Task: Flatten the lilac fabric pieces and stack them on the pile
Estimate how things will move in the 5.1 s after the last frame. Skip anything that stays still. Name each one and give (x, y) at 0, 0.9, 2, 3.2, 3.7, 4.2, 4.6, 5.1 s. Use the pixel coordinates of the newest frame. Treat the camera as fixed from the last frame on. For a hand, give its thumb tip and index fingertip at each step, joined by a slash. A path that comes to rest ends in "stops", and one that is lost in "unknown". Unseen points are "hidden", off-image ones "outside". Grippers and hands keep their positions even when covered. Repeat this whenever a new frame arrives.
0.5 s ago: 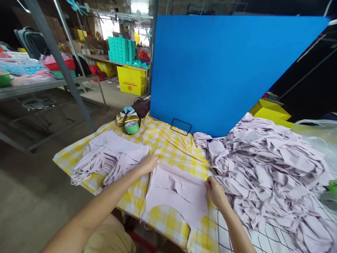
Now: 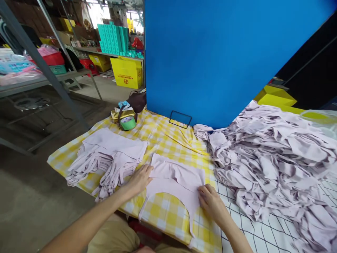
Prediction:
lilac fabric piece with straps: (175, 181) (175, 183) (174, 174) (175, 174) stops
left hand: (150, 178)/(154, 173) (153, 164)/(149, 161) (151, 172)/(152, 173) (189, 205)/(194, 189) (189, 208)/(195, 192) outside (204, 244)/(206, 252) (205, 244)/(205, 250)
right hand: (202, 196)/(197, 192) (200, 177)/(202, 181) (196, 177)/(198, 167) (187, 248)/outside unknown

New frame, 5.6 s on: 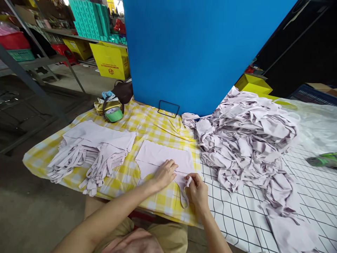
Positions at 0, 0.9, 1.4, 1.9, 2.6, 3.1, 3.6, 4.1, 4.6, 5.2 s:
left hand: (176, 174)/(179, 170) (176, 167)/(177, 167) (176, 167)/(177, 168) (176, 168)/(176, 169) (176, 168)/(176, 169) (176, 170)/(177, 169) (174, 170)/(179, 170) (178, 174)/(179, 170) (178, 174)/(179, 170) (149, 165)/(156, 156)
right hand: (192, 180)/(188, 178) (184, 167)/(179, 167) (181, 166)/(176, 167) (181, 168)/(176, 167) (180, 168)/(177, 169) (183, 171)/(181, 170) (175, 181)/(177, 182) (181, 181)/(183, 182) (188, 206)/(189, 202) (150, 229)/(147, 223)

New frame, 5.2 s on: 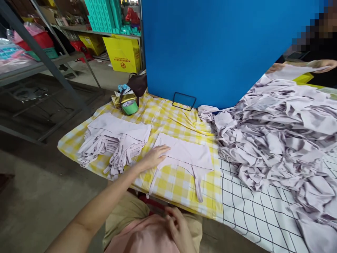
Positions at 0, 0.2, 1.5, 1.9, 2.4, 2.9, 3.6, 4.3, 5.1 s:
left hand: (165, 157)/(172, 149) (161, 166)/(170, 158) (174, 190)/(175, 201) (169, 180)/(172, 189) (167, 162)/(169, 161) (170, 154)/(171, 155) stops
right hand: (167, 216)/(164, 210) (145, 198)/(143, 199) (179, 183)/(172, 182) (172, 179)/(168, 173) (178, 168)/(175, 169) (178, 159)/(175, 158) (179, 157)/(173, 154) (178, 156)/(173, 154) (174, 154)/(168, 153)

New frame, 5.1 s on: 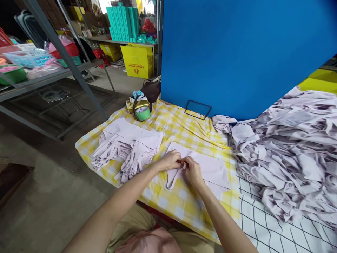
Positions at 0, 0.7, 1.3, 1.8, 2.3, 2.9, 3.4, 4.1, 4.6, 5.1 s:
lilac fabric piece with straps: (199, 167) (198, 168) (198, 169) (198, 169) (199, 169) (195, 168) (199, 169) (135, 182) (129, 139) (134, 137)
left hand: (182, 165)/(181, 167) (181, 164)/(182, 166) (181, 169)/(182, 166) (192, 182)/(198, 170) (205, 185)/(211, 176) (172, 147)/(172, 146) (175, 147)/(175, 147) (96, 127)/(101, 126) (116, 118)/(117, 119) (119, 119)/(116, 118)
right hand: (187, 166)/(181, 164) (179, 194)/(180, 180) (166, 213)/(165, 199) (206, 225)/(207, 216) (218, 226)/(219, 222) (221, 169)/(223, 170) (222, 161)/(225, 168) (225, 171)/(223, 171) (155, 135)/(156, 139) (164, 137)/(163, 136)

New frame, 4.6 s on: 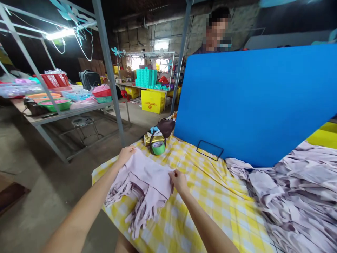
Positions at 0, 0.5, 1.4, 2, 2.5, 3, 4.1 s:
lilac fabric piece with straps: hidden hidden (200, 232) (192, 242) (228, 251) outside outside
left hand: (136, 150)/(136, 151) (138, 151)/(135, 149) (192, 218)/(188, 206) (167, 234)/(168, 234) (174, 230)/(169, 229) outside/(157, 235) (183, 204)/(180, 207)
right hand: (171, 172)/(172, 177) (179, 175)/(178, 174) outside (199, 203)/(199, 202) (279, 248)/outside outside (253, 248)/outside

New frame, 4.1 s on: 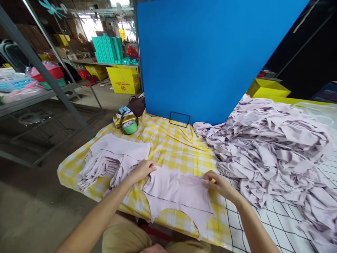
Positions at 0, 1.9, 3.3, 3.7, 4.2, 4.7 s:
lilac fabric piece with straps: (178, 193) (183, 181) hidden (182, 182) stops
left hand: (156, 168)/(152, 171) (160, 178)/(161, 165) unknown
right hand: (205, 179)/(206, 183) (198, 246)/(195, 238) unknown

